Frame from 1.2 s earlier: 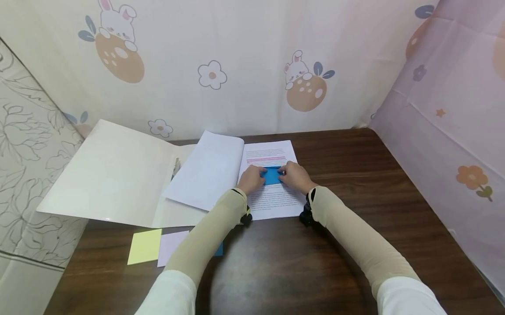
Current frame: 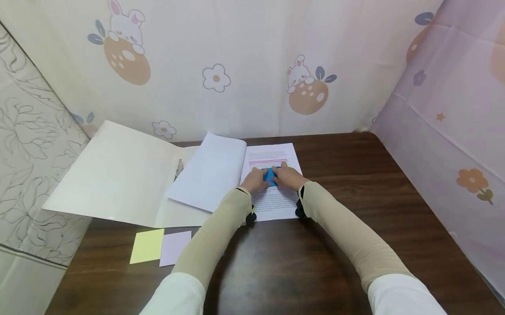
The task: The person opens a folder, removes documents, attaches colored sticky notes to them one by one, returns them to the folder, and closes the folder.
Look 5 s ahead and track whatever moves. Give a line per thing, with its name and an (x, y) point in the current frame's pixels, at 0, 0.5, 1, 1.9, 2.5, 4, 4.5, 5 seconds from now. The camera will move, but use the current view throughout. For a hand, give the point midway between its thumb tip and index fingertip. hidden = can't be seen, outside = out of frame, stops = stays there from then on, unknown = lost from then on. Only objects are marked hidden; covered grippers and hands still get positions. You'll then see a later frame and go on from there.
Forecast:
left hand: (277, 175) (277, 175) (277, 175) (264, 173) (237, 166) (185, 170) (183, 177) (183, 180)
right hand: (280, 173) (282, 173) (283, 175) (290, 175) (298, 174) (304, 174) stops

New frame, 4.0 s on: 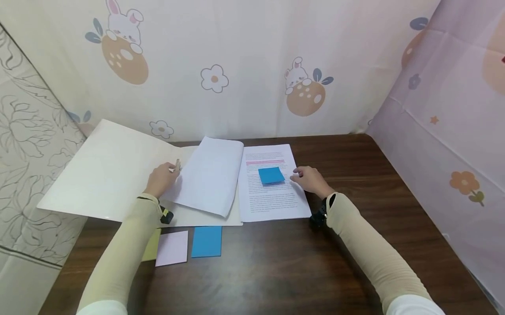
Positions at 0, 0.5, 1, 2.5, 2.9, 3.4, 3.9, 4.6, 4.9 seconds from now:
left hand: (182, 170) (180, 176) (180, 180) (187, 184) (188, 184) (192, 186) (194, 184) (215, 200) (218, 202)

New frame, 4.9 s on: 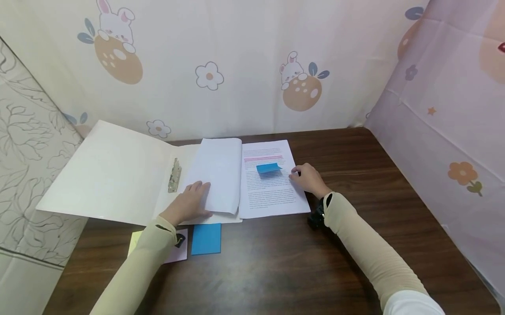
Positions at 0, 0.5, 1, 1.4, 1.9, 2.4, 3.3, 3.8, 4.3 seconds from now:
stack of printed documents: (241, 177) (239, 176) (241, 175) (249, 176) (263, 179) stops
left hand: (216, 199) (187, 181) (191, 168) (223, 173) (255, 185) (244, 182) (242, 180) stops
right hand: (299, 175) (299, 175) (299, 172) (301, 170) (304, 165) (303, 164) (300, 171) (300, 171) (298, 175)

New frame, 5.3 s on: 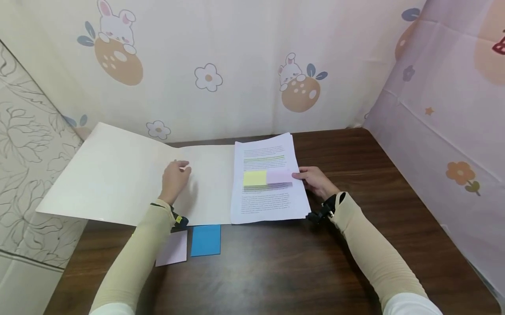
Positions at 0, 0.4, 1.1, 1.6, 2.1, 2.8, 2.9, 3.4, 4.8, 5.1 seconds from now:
cream folder with metal clip: (161, 181) (161, 181) (166, 178) (189, 179) (213, 178) (218, 178) stops
left hand: (194, 166) (175, 169) (178, 179) (202, 177) (227, 176) (235, 173) (233, 168) (233, 155) (233, 184) (236, 189)
right hand: (300, 174) (301, 174) (301, 174) (301, 173) (301, 171) (294, 164) (295, 164) (296, 166) (296, 174) (297, 173)

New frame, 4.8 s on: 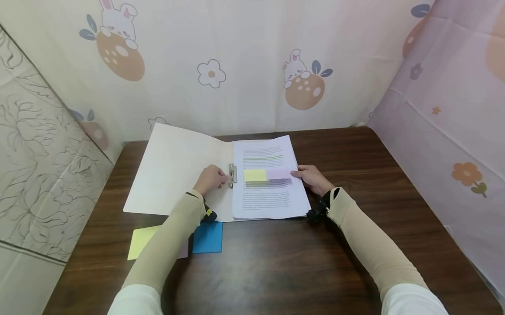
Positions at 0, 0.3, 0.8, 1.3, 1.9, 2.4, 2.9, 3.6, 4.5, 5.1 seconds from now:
cream folder with metal clip: (222, 176) (222, 177) (222, 177) (222, 178) (222, 178) (222, 178) (223, 177) (235, 175) (251, 171) (264, 177)
left hand: (235, 182) (239, 187) (240, 189) (235, 183) (195, 166) (151, 164) (149, 155) unknown
right hand: (299, 172) (300, 172) (300, 172) (302, 172) (304, 173) (304, 174) (304, 174) (304, 174) (309, 171) (312, 168)

